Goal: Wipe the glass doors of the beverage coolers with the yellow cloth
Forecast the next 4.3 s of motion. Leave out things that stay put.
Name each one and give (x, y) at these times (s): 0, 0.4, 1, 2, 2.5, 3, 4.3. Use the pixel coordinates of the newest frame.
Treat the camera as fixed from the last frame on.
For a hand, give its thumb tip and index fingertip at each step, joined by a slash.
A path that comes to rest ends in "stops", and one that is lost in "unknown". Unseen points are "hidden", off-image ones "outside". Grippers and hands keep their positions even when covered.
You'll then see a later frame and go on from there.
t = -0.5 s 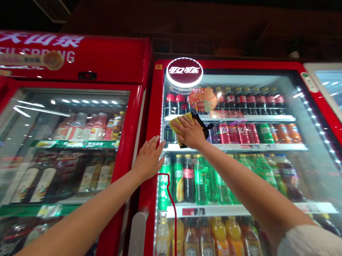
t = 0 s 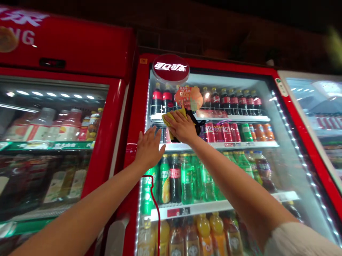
yellow cloth with black backing: (181, 124) (186, 123) (210, 115) (252, 115) (262, 117) (270, 124) (289, 119)
left hand: (163, 145)/(159, 131) (173, 141)/(171, 127) (195, 139)/(193, 125) (231, 132)/(227, 120) (238, 131)/(235, 120) (242, 130)/(241, 119) (270, 137)/(266, 125)
right hand: (171, 128)/(167, 118) (179, 125)/(174, 118) (201, 118)/(199, 109) (241, 118)/(239, 109) (250, 118)/(248, 109) (260, 121)/(258, 113) (279, 119)/(273, 111)

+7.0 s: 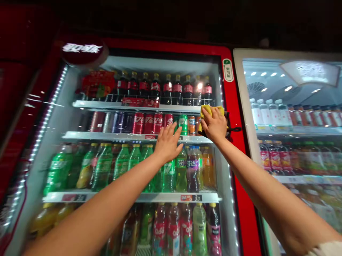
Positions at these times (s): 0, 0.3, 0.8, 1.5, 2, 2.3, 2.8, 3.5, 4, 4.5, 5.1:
yellow cloth with black backing: (214, 119) (207, 132) (193, 125) (148, 121) (133, 119) (128, 129) (118, 126) (116, 127) (87, 124) (94, 114) (82, 124)
left hand: (181, 144)/(181, 129) (167, 147)/(166, 131) (150, 143)/(150, 127) (123, 147)/(126, 133) (98, 147)/(95, 129) (86, 150)/(87, 132) (83, 153)/(81, 135) (80, 155)/(78, 138) (64, 152)/(63, 132) (51, 156)/(54, 135) (44, 155)/(44, 133)
right hand: (202, 121)/(203, 112) (193, 135)/(190, 124) (179, 129)/(176, 120) (139, 125)/(135, 116) (119, 124)/(121, 112) (117, 134)/(114, 126) (105, 133)/(102, 122) (102, 136)/(99, 125) (72, 130)/(72, 118) (81, 115)/(85, 105) (71, 128)/(73, 118)

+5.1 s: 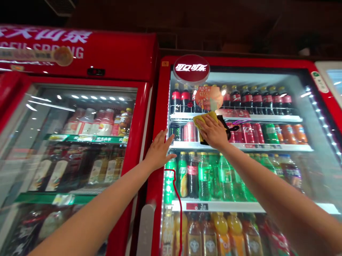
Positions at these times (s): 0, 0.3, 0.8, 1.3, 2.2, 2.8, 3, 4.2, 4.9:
yellow cloth with black backing: (210, 127) (193, 128) (180, 131) (170, 122) (169, 140) (179, 154) (179, 135) (218, 148) (233, 143)
left hand: (175, 155)/(173, 135) (174, 155)/(173, 137) (164, 163)/(163, 143) (165, 165)/(162, 147) (152, 165)/(154, 145) (155, 162)/(158, 144) (159, 155)/(160, 139) (188, 151)/(187, 137) (200, 147)/(200, 133)
right hand: (199, 130)/(195, 121) (182, 132)/(179, 122) (169, 136)/(163, 127) (160, 128)/(156, 121) (159, 148)/(154, 138) (168, 161)/(163, 149) (169, 139)/(166, 129) (207, 149)/(205, 137) (221, 145)/(218, 132)

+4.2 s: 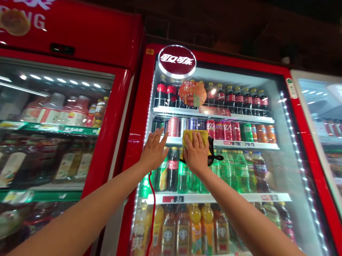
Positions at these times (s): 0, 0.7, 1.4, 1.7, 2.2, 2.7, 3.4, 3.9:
yellow cloth with black backing: (196, 145) (211, 142) (226, 142) (226, 128) (244, 146) (259, 131) (253, 124) (273, 142)
left hand: (167, 147)/(167, 133) (179, 144)/(180, 130) (196, 145)/(197, 132) (205, 143)/(205, 129) (219, 145)/(218, 132) (227, 146)/(228, 133) (234, 147)/(236, 134) (244, 145)/(247, 132)
right hand: (186, 146)/(185, 135) (200, 143)/(198, 130) (215, 142)/(214, 131) (217, 130)/(214, 119) (233, 147)/(230, 135) (249, 130)/(249, 120) (246, 127)/(242, 115) (261, 143)/(259, 132)

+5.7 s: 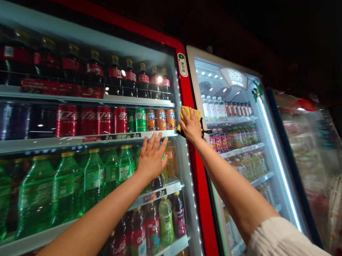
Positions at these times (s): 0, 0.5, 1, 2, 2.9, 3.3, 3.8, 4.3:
yellow cloth with black backing: (190, 121) (194, 146) (187, 152) (159, 146) (154, 151) (119, 165) (95, 154) (84, 152)
left hand: (166, 155)/(169, 139) (160, 166)/(164, 150) (151, 167)/(155, 151) (123, 170)/(125, 150) (79, 182)/(83, 159) (61, 188)/(67, 163) (34, 208)/(42, 180) outside
right hand: (181, 120)/(183, 109) (186, 147)/(184, 137) (178, 156)/(172, 145) (150, 153)/(143, 139) (144, 160)/(136, 147) (109, 174)/(97, 161) (77, 162)/(68, 145) (67, 159)/(58, 137)

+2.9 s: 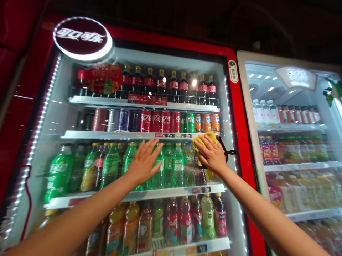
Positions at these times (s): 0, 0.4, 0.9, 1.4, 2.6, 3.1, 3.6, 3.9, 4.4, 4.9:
yellow cloth with black backing: (208, 147) (183, 154) (169, 143) (163, 141) (126, 147) (120, 151) (106, 164) (91, 146) (87, 149) (71, 164)
left hand: (160, 160)/(163, 145) (152, 162)/(155, 147) (140, 170)/(145, 155) (116, 169)/(118, 150) (73, 180)/(78, 161) (71, 183)/(77, 162) (58, 188)/(64, 164) (46, 190)/(52, 165) (20, 193)/(33, 168) (5, 199)/(15, 171)
right hand: (198, 153)/(193, 142) (176, 159)/(169, 148) (158, 147)/(154, 135) (153, 144)/(150, 129) (115, 151)/(112, 138) (107, 158)/(97, 150) (92, 173)/(80, 165) (75, 151)/(70, 137) (75, 154)/(70, 143) (58, 171)/(51, 160)

